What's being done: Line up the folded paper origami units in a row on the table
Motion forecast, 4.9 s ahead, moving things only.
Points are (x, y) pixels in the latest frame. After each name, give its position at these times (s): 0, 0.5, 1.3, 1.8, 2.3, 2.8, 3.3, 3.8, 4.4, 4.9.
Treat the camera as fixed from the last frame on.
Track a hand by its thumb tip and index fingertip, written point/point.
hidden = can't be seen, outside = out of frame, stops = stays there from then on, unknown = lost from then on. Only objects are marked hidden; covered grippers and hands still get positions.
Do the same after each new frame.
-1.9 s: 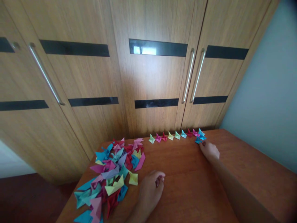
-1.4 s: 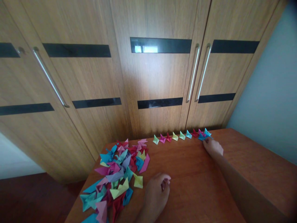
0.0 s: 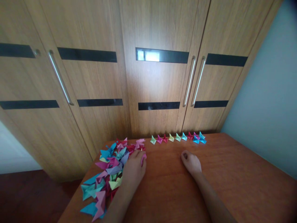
blue origami boat: (137, 160) (137, 160) (161, 170) (181, 147) (192, 142) stops
lavender origami boat: (115, 169) (115, 169) (115, 169) (115, 169) (115, 169) (115, 169) (115, 169) (115, 170) (116, 172) (153, 166)
left hand: (144, 158)/(147, 154) (134, 156)/(139, 157) (154, 171)/(156, 173) (162, 181)/(165, 186) (164, 183)/(167, 189) (163, 183)/(166, 189) (164, 183)/(167, 188) (125, 167)/(127, 164) (109, 169)/(110, 168) (146, 166)/(147, 165)
right hand: (183, 155)/(182, 157) (183, 155)/(182, 156) (171, 167)/(169, 164) (184, 150)/(184, 151) (193, 146)/(194, 146) (192, 144)/(193, 144) (186, 151)/(186, 150) (178, 158)/(177, 159) (178, 158)/(177, 159) (174, 158)/(172, 159)

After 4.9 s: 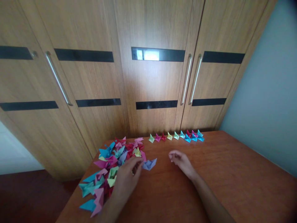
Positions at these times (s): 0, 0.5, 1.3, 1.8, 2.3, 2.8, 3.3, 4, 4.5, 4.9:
lavender origami boat: (149, 164) (162, 159) (182, 139) stops
magenta origami boat: (112, 161) (112, 161) (112, 161) (112, 161) (112, 161) (112, 161) (114, 159) (155, 165) (156, 166) (173, 148)
left hand: (142, 164)/(144, 162) (155, 169)/(157, 162) (158, 177)/(163, 173) (158, 178)/(164, 174) (156, 175)/(162, 173) (106, 160)/(111, 154) (108, 160)/(111, 158) (151, 164)/(151, 163) (153, 168)/(153, 167) (154, 171)/(156, 169)
right hand: (171, 156)/(169, 157) (167, 159)/(167, 160) (184, 141)/(185, 142) (183, 144)/(185, 145) (178, 157)/(177, 159) (177, 157)/(177, 159) (177, 157)/(176, 159) (164, 167)/(162, 165) (160, 165)/(159, 166) (177, 150)/(176, 150)

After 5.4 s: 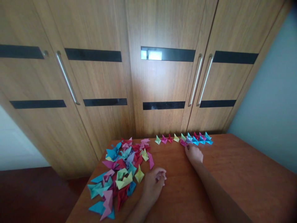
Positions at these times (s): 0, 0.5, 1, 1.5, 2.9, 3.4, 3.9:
yellow origami boat: (124, 182) (124, 182) (124, 182) (124, 182) (127, 182) (152, 166) (168, 167)
left hand: (164, 174)/(166, 173) (165, 173)/(167, 174) (164, 174)/(166, 174) (161, 174)/(164, 171) (120, 186)/(124, 182) (144, 167)/(146, 167) (161, 167)/(165, 167)
right hand: (186, 146)/(187, 147) (184, 146)/(186, 147) (185, 146)/(187, 146) (178, 160)/(179, 163) (179, 161)/(178, 164) (176, 161)/(175, 162) (172, 167)/(171, 167)

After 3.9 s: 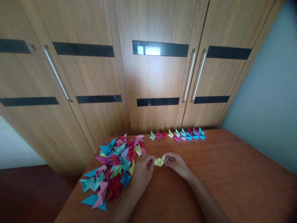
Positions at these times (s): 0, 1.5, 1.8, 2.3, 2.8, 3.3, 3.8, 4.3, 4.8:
yellow origami boat: (160, 162) (172, 139) stops
red origami boat: (115, 188) (115, 188) (115, 188) (115, 188) (115, 188) (115, 188) (115, 188) (115, 192) (151, 154)
left hand: (153, 162)/(156, 161) (173, 140)/(173, 140) (173, 141)/(172, 141) (152, 160)/(155, 159) (118, 188)/(122, 186) (111, 195)/(116, 189) (110, 201)/(112, 191) (106, 201)/(111, 197) (150, 160)/(150, 161)
right hand: (163, 162)/(163, 161) (175, 153)/(172, 153) (175, 153)/(172, 153) (174, 154)/(172, 153) (169, 149)/(169, 143) (171, 151)/(171, 148) (172, 156)/(169, 153) stops

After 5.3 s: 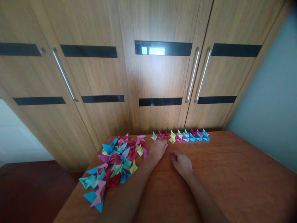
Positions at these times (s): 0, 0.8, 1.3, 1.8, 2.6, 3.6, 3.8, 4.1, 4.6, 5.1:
blue origami boat: (124, 177) (124, 177) (124, 177) (124, 177) (140, 175) (161, 145) (159, 144) (161, 142) stops
left hand: (167, 144)/(166, 145) (169, 143)/(168, 143) (150, 151)/(152, 150) (126, 189)/(127, 181) (130, 184)/(135, 180) (157, 148)/(160, 148) (157, 144)/(158, 146) (159, 143)/(159, 145) (161, 143)/(161, 143) (140, 153)/(144, 146)
right hand: (174, 156)/(171, 154) (174, 156)/(171, 154) (174, 157)/(171, 154) (174, 158)/(171, 155) (172, 157)/(170, 155) (172, 150)/(170, 151) (171, 152)/(168, 153) stops

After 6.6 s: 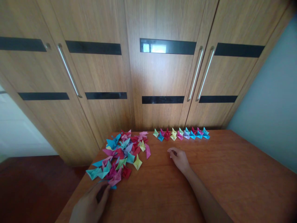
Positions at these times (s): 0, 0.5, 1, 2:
pink origami boat: (115, 178) (111, 177) (152, 161) (157, 141)
left hand: (107, 187)/(109, 186) (102, 188)/(103, 182) (145, 165)/(148, 163) (158, 142)/(159, 144)
right hand: (171, 151)/(168, 152) (170, 152)/(167, 152) (163, 157)/(160, 154) (169, 150)/(166, 151)

